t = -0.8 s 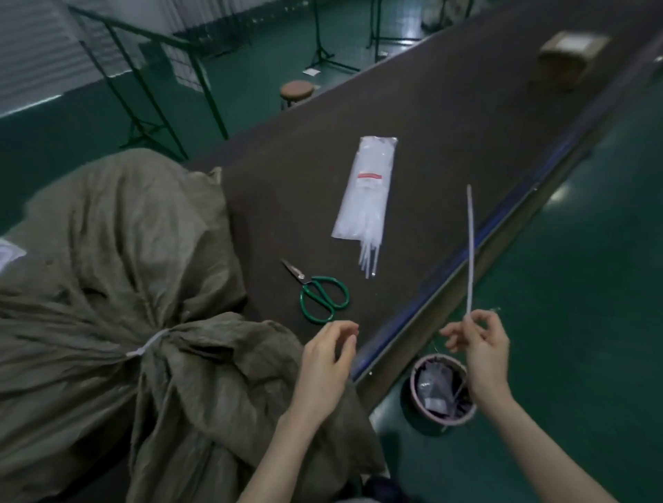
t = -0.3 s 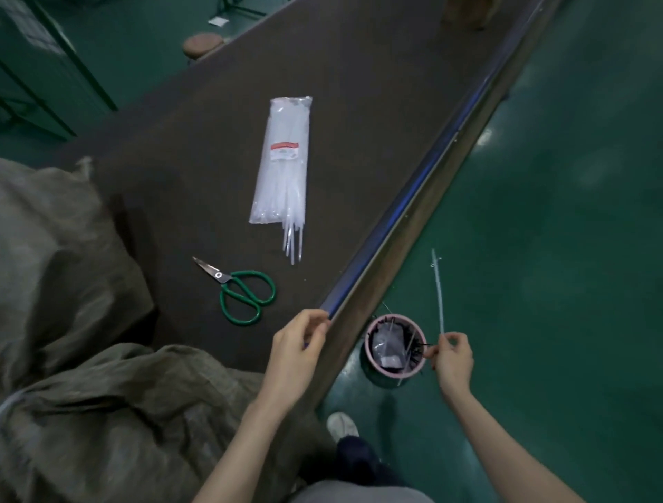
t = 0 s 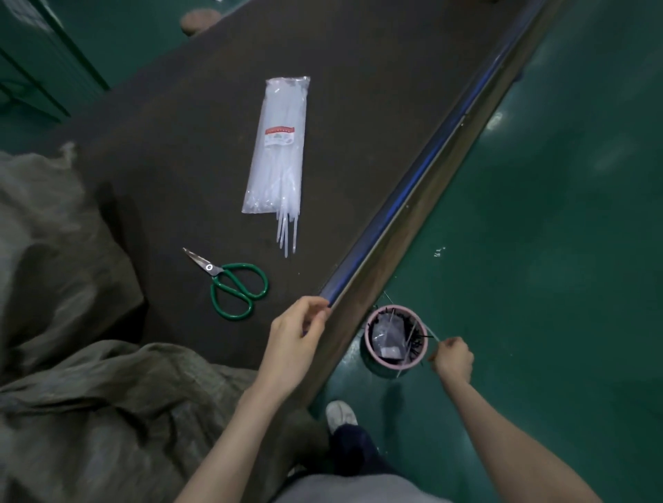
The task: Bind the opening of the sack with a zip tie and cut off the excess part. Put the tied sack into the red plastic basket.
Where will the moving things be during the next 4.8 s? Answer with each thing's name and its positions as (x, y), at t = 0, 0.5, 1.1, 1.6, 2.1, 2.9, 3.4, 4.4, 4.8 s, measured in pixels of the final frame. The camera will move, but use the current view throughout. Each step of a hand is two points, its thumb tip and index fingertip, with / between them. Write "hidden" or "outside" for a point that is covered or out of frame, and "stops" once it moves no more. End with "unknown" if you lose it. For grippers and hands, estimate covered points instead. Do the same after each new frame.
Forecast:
white zip tie offcut: (431, 333) (410, 339) hidden hidden hidden hidden hidden hidden hidden
olive green woven sack: (73, 347) (73, 347) (73, 347) (73, 347) (28, 334) (46, 327) (41, 325) outside outside
left hand: (322, 314)/(330, 307) (304, 319)/(313, 312) (172, 340)/(181, 324) outside outside outside outside unknown
right hand: (443, 347)/(440, 349) (419, 342)/(412, 342) (272, 314)/(266, 315) (71, 372)/(56, 373) outside outside outside unknown

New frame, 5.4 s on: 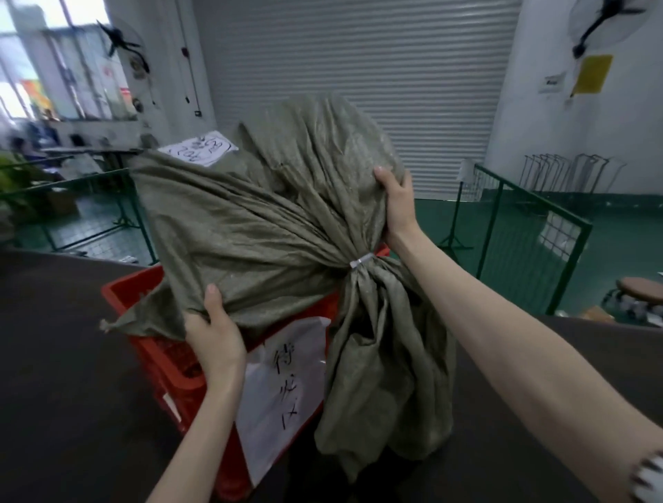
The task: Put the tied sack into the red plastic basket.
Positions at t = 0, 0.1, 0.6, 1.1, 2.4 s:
olive green woven sack: (306, 239) (301, 243) (304, 279) (302, 284) (291, 295)
left hand: (207, 283)/(199, 280) (204, 279)/(200, 288) (243, 299)/(213, 328) (250, 319)/(218, 334) (348, 275)/(354, 255)
right hand: (372, 172)/(380, 168) (359, 177)/(369, 175) (335, 225)/(345, 239) (345, 261)/(365, 237) (375, 326)/(394, 278)

